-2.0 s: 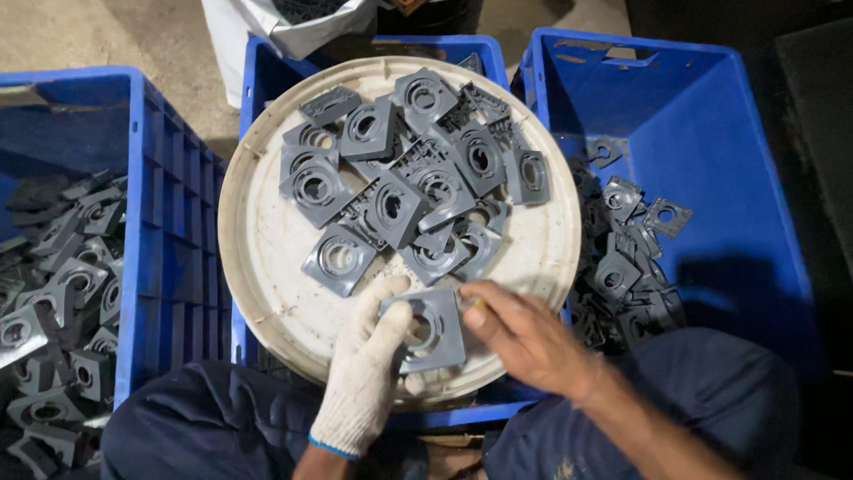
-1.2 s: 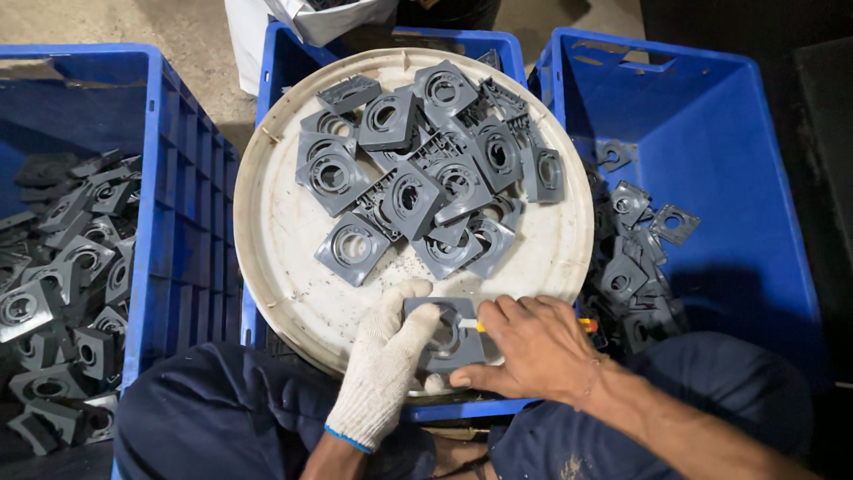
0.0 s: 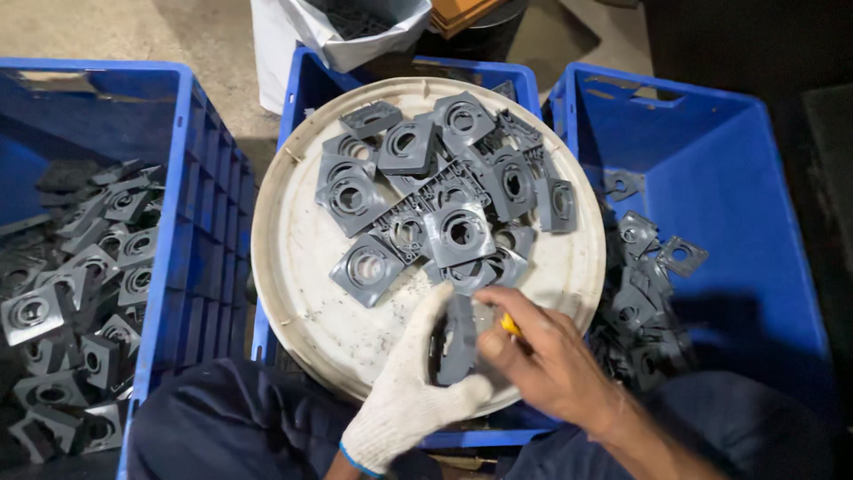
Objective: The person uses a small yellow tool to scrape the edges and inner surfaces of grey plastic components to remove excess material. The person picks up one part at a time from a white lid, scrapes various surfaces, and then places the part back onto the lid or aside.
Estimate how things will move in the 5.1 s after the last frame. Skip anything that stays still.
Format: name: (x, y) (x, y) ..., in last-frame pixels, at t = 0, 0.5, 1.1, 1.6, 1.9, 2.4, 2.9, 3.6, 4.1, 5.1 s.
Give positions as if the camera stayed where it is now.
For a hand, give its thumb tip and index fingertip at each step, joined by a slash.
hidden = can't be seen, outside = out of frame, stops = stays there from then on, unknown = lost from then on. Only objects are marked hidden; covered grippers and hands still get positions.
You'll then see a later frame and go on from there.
yellow utility knife: (510, 324) (480, 334) (483, 338) (481, 361) (492, 339) (486, 341) (485, 361) (504, 385) (510, 343) (475, 347)
grey plastic part with round hole: (454, 340) (464, 347) (470, 349) (455, 342) (468, 346) (471, 350) (460, 341) (433, 334) (455, 348) (457, 356)
left hand: (482, 390)/(441, 283) (486, 386)/(458, 301) (486, 382)/(455, 304) (474, 370)/(444, 297) (482, 379)/(453, 298) (489, 387)/(461, 309) (474, 372)/(446, 293) (406, 338)/(420, 288) (490, 395)/(456, 298) (491, 432)/(464, 310)
right hand: (479, 339)/(477, 301) (451, 393)/(481, 322) (454, 386)/(495, 345) (457, 381)/(496, 363) (460, 386)/(499, 344) (458, 384)/(493, 345) (457, 373)/(493, 367) (481, 401)/(472, 356) (498, 353)/(487, 333) (486, 348)/(481, 337)

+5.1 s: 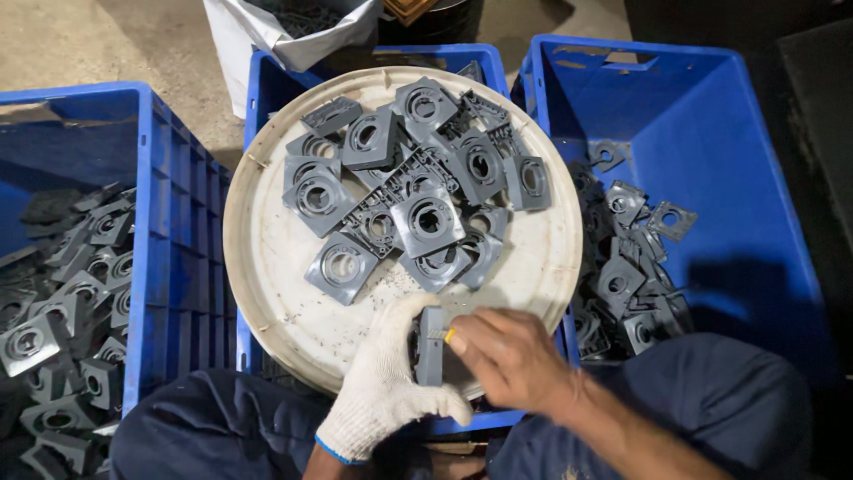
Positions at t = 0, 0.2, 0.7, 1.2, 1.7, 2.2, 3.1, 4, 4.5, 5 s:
yellow utility knife: (452, 336) (459, 345) (460, 358) (446, 385) (493, 341) (477, 322) (475, 345) (507, 273) (482, 327) (462, 337)
grey plastic part with round hole: (429, 347) (436, 353) (433, 344) (424, 346) (433, 337) (424, 336) (433, 352) (128, 216) stops
grey plastic part with round hole: (436, 263) (436, 263) (436, 263) (436, 263) (436, 263) (436, 263) (436, 263) (446, 272) (436, 339) (446, 343)
left hand: (470, 419)/(438, 300) (475, 423)/(438, 305) (473, 421)/(445, 301) (462, 436)/(444, 308) (453, 366)/(421, 285) (407, 315)/(409, 291) (422, 330)/(426, 304) (443, 358)/(381, 274) (475, 385)/(436, 284) (461, 385)/(443, 297)
right hand: (462, 336)/(458, 325) (465, 352)/(464, 338) (466, 362)/(461, 350) (461, 382)/(455, 377) (470, 343)/(455, 347) (461, 350)/(473, 311) (452, 395)/(489, 350) (463, 287)/(470, 278) (457, 371)/(472, 307) (430, 387)/(473, 337)

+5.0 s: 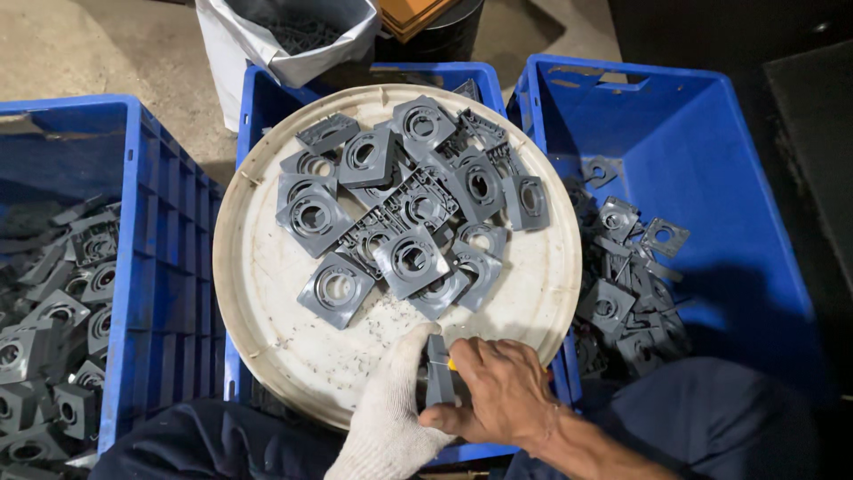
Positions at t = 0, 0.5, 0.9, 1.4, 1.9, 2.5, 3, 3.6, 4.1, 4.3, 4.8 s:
yellow utility knife: (454, 363) (460, 380) (456, 357) (474, 372) (487, 353) (453, 413) (460, 388) (460, 405) (478, 334) (476, 347) (480, 379)
grey plastic part with round hole: (439, 373) (432, 366) (439, 369) (433, 357) (400, 359) (430, 373) (433, 372) (432, 382) (428, 358) (431, 365) (412, 364)
left hand: (454, 415)/(434, 323) (462, 394)/(424, 316) (459, 407)/(431, 325) (464, 412)/(412, 309) (424, 401)/(394, 298) (474, 442)/(432, 320) (475, 446)/(437, 320) (473, 462)/(434, 324) (405, 339)/(409, 314) (411, 341)/(415, 320) (368, 343)/(379, 314)
right hand: (422, 417)/(465, 361) (429, 404)/(471, 380) (425, 410)/(464, 357) (442, 384)/(455, 380) (479, 366)/(465, 330) (464, 417)/(457, 401) (467, 389)/(461, 380) (463, 404)/(461, 394) (474, 342)/(474, 334) (464, 374)/(470, 332) (456, 399)/(486, 369)

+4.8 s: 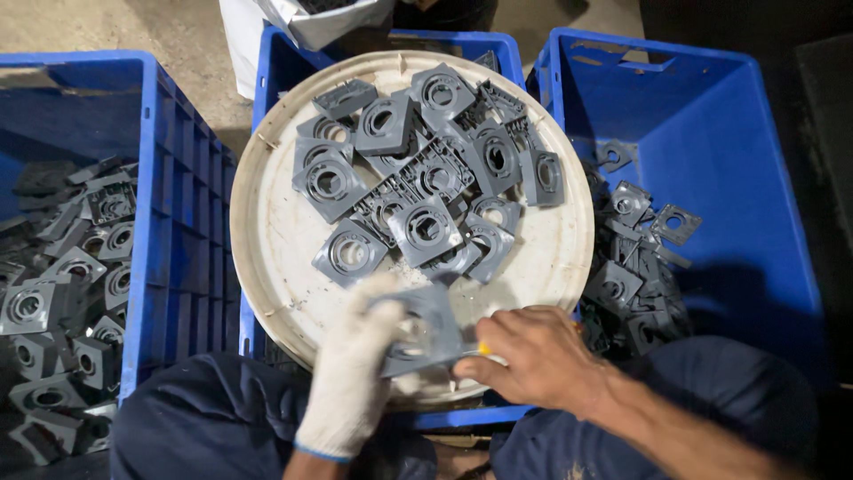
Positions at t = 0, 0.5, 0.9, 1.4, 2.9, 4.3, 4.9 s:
yellow utility knife: (485, 348) (446, 221) (492, 293) (470, 328) (476, 328) (479, 307) (467, 314)
grey plastic part with round hole: (420, 329) (86, 303) hidden hidden hidden hidden hidden
grey plastic part with round hole: (425, 231) (410, 240) (446, 326) (455, 336) (460, 337) (433, 326) (445, 336)
left hand: (377, 306)/(388, 280) (422, 323)/(347, 252) (487, 377)/(446, 277) (470, 375)/(446, 292) (468, 385)/(453, 303) (474, 383)/(442, 287) (479, 411)/(451, 290)
right hand: (461, 366)/(492, 339) (418, 238)/(438, 217) (482, 307)/(475, 277) (436, 385)/(475, 321) (443, 376)/(479, 322) (486, 309)/(475, 298) (482, 330)/(468, 316)

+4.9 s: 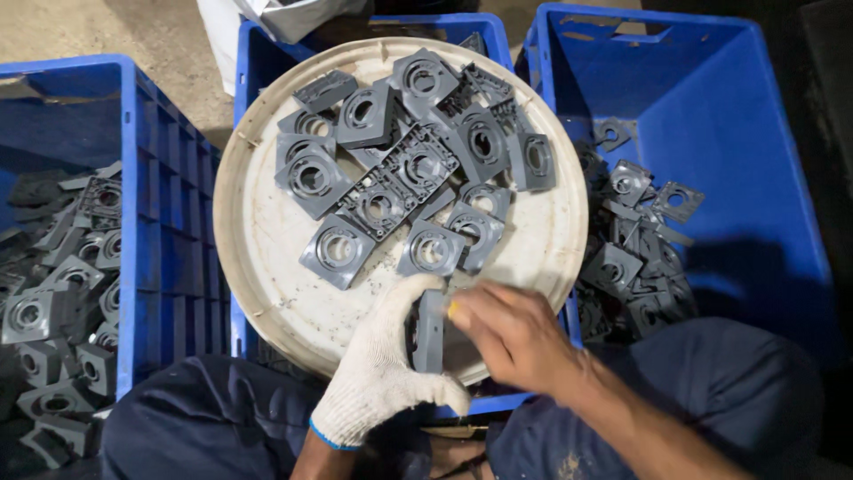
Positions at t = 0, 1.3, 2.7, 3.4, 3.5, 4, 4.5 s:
yellow utility knife: (453, 309) (495, 325) (476, 239) (489, 300) (483, 310) (471, 315) (467, 322)
grey plastic part with round hole: (428, 332) (435, 329) (60, 281) hidden hidden hidden hidden
grey plastic part with round hole: (432, 252) (432, 252) (429, 256) (448, 317) (452, 322) (445, 328) (449, 330)
left hand: (466, 407)/(437, 285) (423, 321)/(409, 266) (344, 292)/(321, 255) (471, 374)/(425, 263) (478, 378)/(432, 267) (468, 366)/(443, 276) (467, 365)/(447, 293)
right hand: (469, 325)/(454, 311) (463, 317)/(457, 335) (452, 250)/(467, 219) (479, 314)/(474, 284) (473, 324)/(468, 293) (442, 373)/(467, 303) (434, 371)/(476, 321)

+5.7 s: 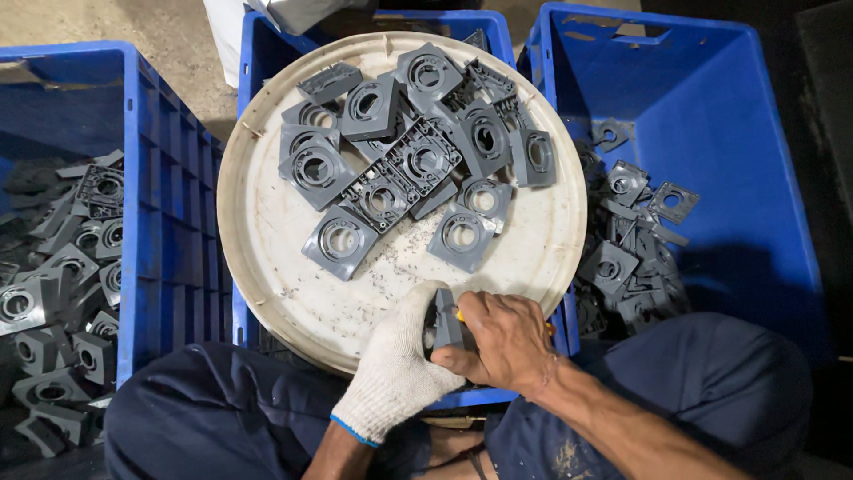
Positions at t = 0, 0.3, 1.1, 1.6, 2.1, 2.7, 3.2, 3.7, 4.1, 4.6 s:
yellow utility knife: (462, 315) (461, 333) (489, 332) (449, 307) (440, 357) (458, 348) (473, 313) (467, 305) (483, 309) (471, 229)
grey plastic part with round hole: (445, 324) (433, 316) (400, 308) (427, 321) (418, 318) (429, 327) (425, 318) (435, 317) (384, 303) hidden
grey plastic part with round hole: (461, 237) (461, 237) (461, 237) (461, 237) (461, 237) (461, 237) (461, 237) (461, 237) (461, 237) (448, 252)
left hand: (459, 361)/(444, 293) (454, 348)/(427, 280) (413, 327)/(406, 259) (469, 388)/(438, 277) (464, 391)/(429, 274) (471, 399)/(436, 277) (396, 287)/(405, 269) (406, 291)/(411, 275) (339, 290)/(346, 253) (448, 325)/(387, 245)
right hand: (433, 357)/(470, 315) (433, 346)/(474, 334) (457, 354)/(460, 310) (461, 315)/(448, 306) (455, 357)/(447, 344) (455, 357)/(453, 350) (457, 318)/(467, 307) (443, 367)/(471, 296) (460, 321)/(489, 308) (461, 247)/(473, 221)

